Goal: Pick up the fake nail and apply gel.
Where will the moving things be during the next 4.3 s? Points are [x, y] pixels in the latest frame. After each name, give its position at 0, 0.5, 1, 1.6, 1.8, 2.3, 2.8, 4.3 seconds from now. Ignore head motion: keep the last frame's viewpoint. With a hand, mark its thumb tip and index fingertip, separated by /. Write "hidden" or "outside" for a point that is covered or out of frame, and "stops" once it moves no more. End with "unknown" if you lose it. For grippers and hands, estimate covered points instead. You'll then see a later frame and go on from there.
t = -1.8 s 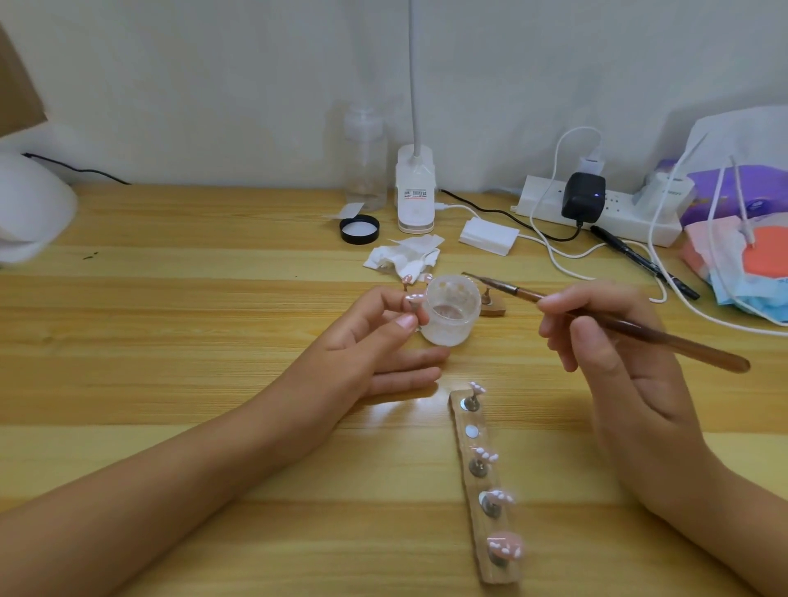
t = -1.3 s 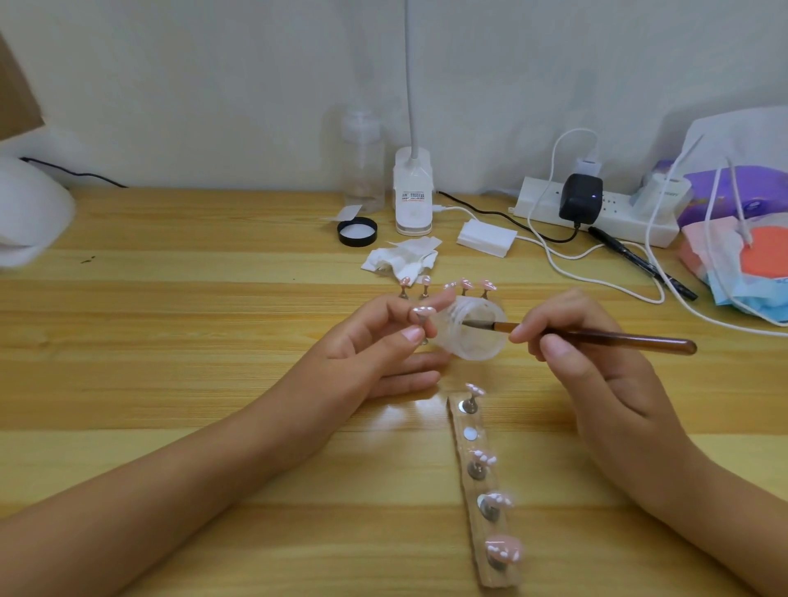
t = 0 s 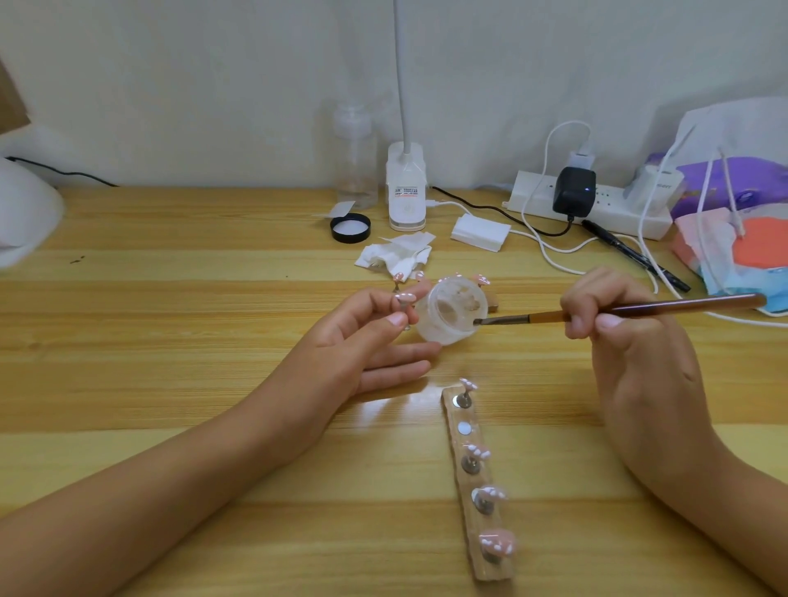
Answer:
brown-handled nail brush: [619, 311] [603, 290] [587, 288] [580, 309] [579, 308] [567, 326] [573, 320] [548, 340]
pink dotted fake nail on a metal peg: [405, 303] [408, 310] [413, 319] [445, 353] [446, 353] [447, 355] [445, 361] [447, 362]
left hand: [406, 318]/[414, 329] [408, 323]/[419, 330] [425, 341]/[423, 343] [446, 373]/[434, 365] [438, 375]/[432, 367] [441, 375]/[433, 368] [449, 381]/[426, 375] [444, 375]/[449, 366]
right hand: [599, 322]/[578, 333] [601, 282]/[581, 290] [581, 284]/[568, 279] [578, 317]/[550, 313] [575, 315]/[548, 309] [570, 330]/[548, 331] [562, 323]/[542, 326] [547, 333]/[527, 341]

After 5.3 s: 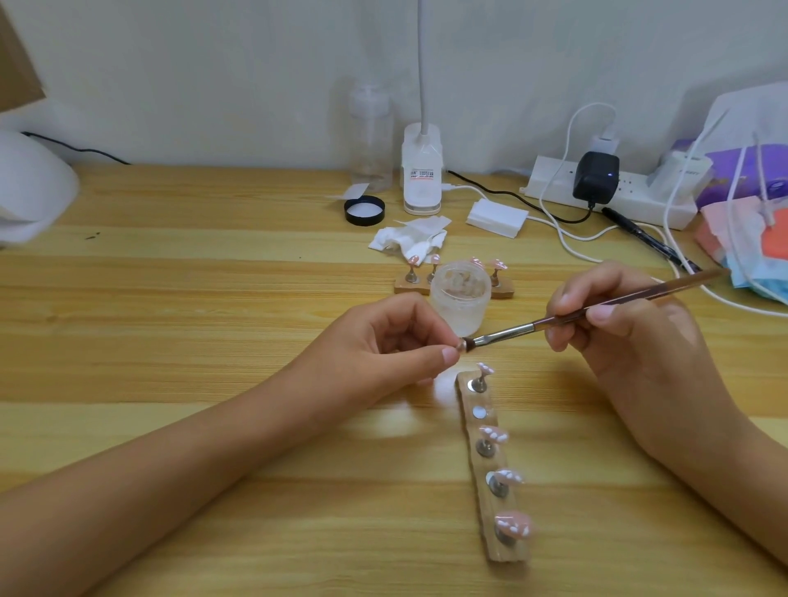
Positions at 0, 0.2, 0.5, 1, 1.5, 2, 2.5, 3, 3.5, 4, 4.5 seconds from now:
brown-handled nail brush: [595, 308] [607, 308] [608, 291] [578, 299] [583, 302] [587, 293] [592, 288] [581, 286] [592, 282] stops
pink dotted fake nail on a metal peg: [462, 346] [466, 346] [466, 345] [467, 346] [467, 345] [460, 339] [460, 337] [458, 334] [467, 377] [500, 404] [499, 402]
left hand: [458, 359]/[461, 356] [458, 358]/[460, 355] [463, 357]/[466, 348] [463, 360]/[466, 350] [461, 363]/[463, 352] [457, 359]/[458, 349] [461, 357]/[457, 345] [461, 356]/[457, 343] [473, 390]/[460, 384] [495, 416]/[484, 408] [485, 427]/[501, 420]
right hand: [589, 319]/[567, 317] [593, 317]/[565, 317] [594, 290]/[579, 285] [576, 282]/[553, 298] [579, 285]/[555, 301] [582, 269]/[562, 288] [583, 276]/[565, 289] [575, 274]/[553, 281] [583, 269]/[567, 280] [579, 271]/[560, 282] [580, 270]/[560, 281]

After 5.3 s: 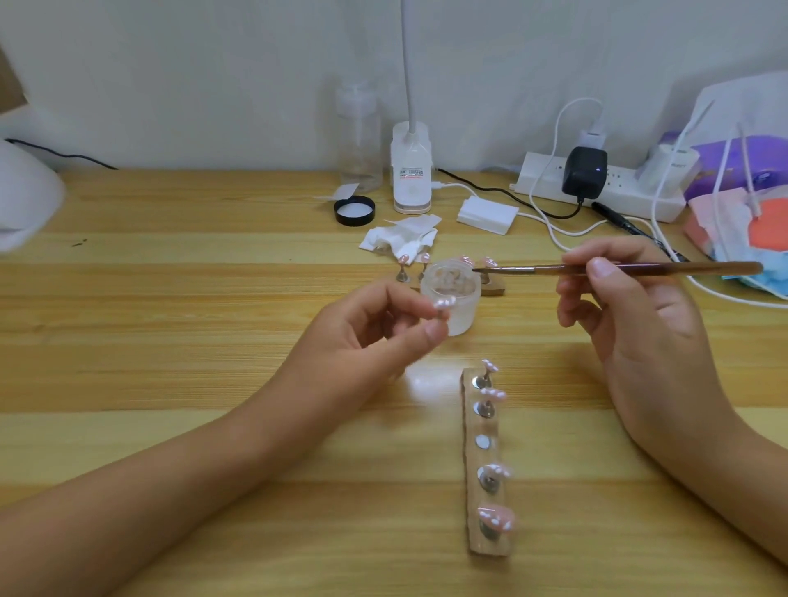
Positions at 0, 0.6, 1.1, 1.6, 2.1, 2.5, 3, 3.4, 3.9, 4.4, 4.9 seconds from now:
brown-handled nail brush: [617, 268] [612, 291] [574, 305] [637, 286] [620, 266] [609, 262] [605, 268] [603, 273] [592, 293] [587, 305] [588, 298]
small frosted gel jar: [451, 297] [459, 295] [473, 305] [459, 298] stops
pink dotted fake nail on a metal peg: [443, 309] [408, 269] [424, 287] [409, 269] [407, 280] [419, 300] [442, 311] [445, 312] [457, 331] [446, 329] [450, 333]
left hand: [447, 336]/[442, 331] [419, 293]/[429, 298] [425, 311]/[425, 318] [415, 294]/[423, 300] [415, 295]/[426, 297] [427, 327]/[434, 314] [444, 336]/[457, 323] [446, 335]/[452, 320] [446, 351]/[450, 344] [447, 347]/[459, 336] [451, 349]/[463, 339]
right hand: [590, 268]/[566, 261] [574, 287]/[548, 292] [526, 308]/[504, 315] [598, 291]/[579, 303] [616, 246]/[593, 260] [591, 246]/[581, 254] [577, 268]/[574, 262] [579, 276]/[564, 266] [569, 302]/[547, 298] [562, 314]/[549, 320] [563, 308]/[540, 304]

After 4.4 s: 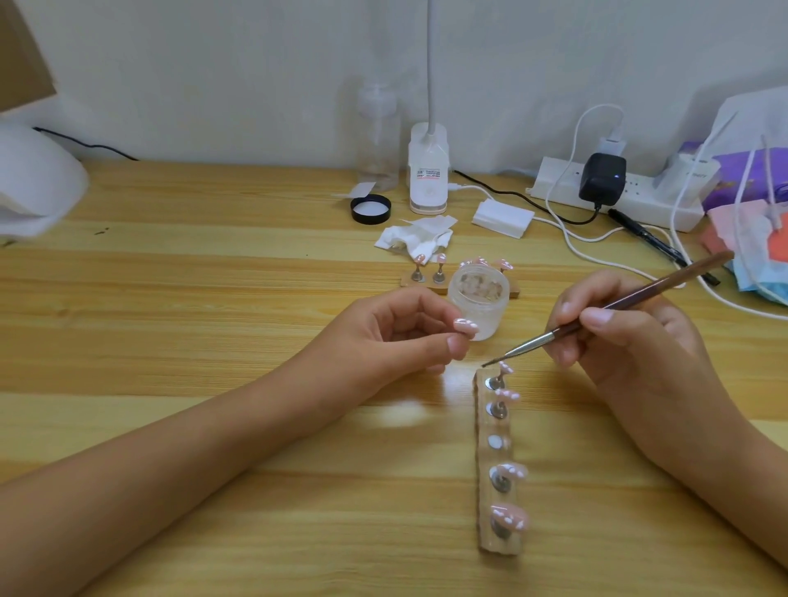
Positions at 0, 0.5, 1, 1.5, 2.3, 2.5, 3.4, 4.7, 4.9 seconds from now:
brown-handled nail brush: [607, 310] [608, 304] [634, 313] [631, 316] [606, 279] [599, 286] [604, 277] [595, 289] [598, 286]
left hand: [463, 347]/[477, 336] [468, 349]/[480, 340] [470, 354]/[473, 342] [470, 357]/[466, 348] [454, 334]/[469, 337] [459, 336]/[470, 346] [464, 352]/[473, 345] stops
right hand: [581, 318]/[568, 324] [582, 313]/[560, 308] [603, 329]/[581, 314] [586, 327]/[567, 318] [589, 286]/[569, 280] [584, 291]/[563, 290] [585, 278]/[566, 279] [578, 293]/[558, 290] [577, 290]/[559, 286]

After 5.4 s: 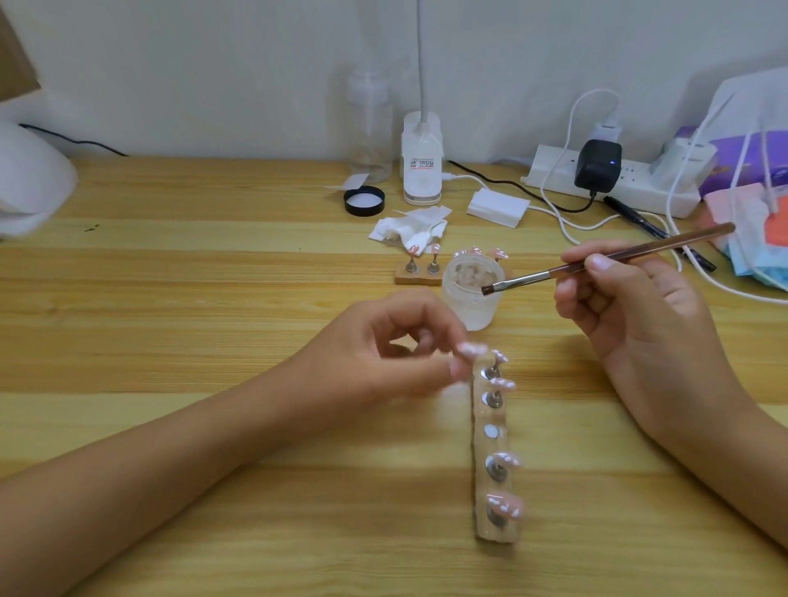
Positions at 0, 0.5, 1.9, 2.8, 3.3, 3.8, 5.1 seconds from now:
brown-handled nail brush: [608, 259] [602, 260] [639, 260] [602, 289] [602, 280] [659, 272] [595, 275]
small frosted gel jar: [473, 291] [473, 291] [475, 291] [489, 294] [487, 290] [474, 290] [474, 289]
pink dotted fake nail on a metal peg: [470, 354] [519, 424] [493, 420] stops
pink dotted fake nail on a metal peg: [502, 464] [502, 464] [430, 267] [439, 282] [438, 281] [426, 266] [471, 328]
left hand: [470, 371]/[469, 358] [501, 425]/[500, 419] [429, 295]/[438, 295] [435, 307]/[448, 319] [437, 308]/[449, 316] [428, 291]/[444, 291] [467, 355]/[467, 343]
right hand: [584, 262]/[567, 258] [580, 263]/[561, 259] [596, 269]/[566, 256] [560, 294]/[535, 303] [559, 293]/[542, 298] [626, 288]/[604, 295] [584, 269]/[560, 277]

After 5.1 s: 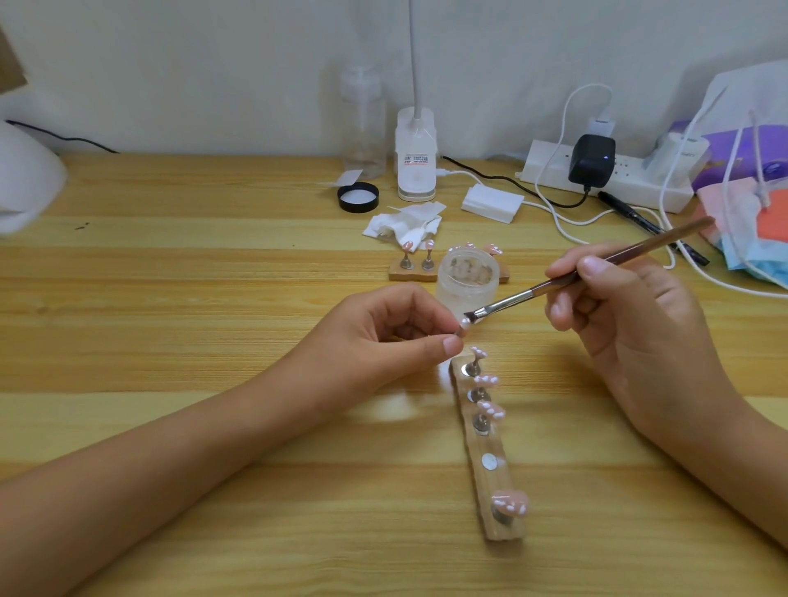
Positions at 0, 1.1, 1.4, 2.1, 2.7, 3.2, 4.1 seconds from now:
brown-handled nail brush: [589, 270] [608, 281] [612, 269] [591, 287] [604, 283] [609, 261] [609, 277]
left hand: [460, 351]/[461, 339] [467, 343]/[471, 334] [455, 339]/[472, 334] [457, 339]/[468, 333] [463, 343]/[459, 331] [457, 338]/[470, 326] [451, 334]/[452, 327]
right hand: [577, 263]/[553, 271] [593, 295]/[566, 287] [597, 280]/[573, 273] [580, 284]/[557, 295] [589, 292]/[562, 288] [608, 251]/[577, 265] [576, 288]/[567, 280]

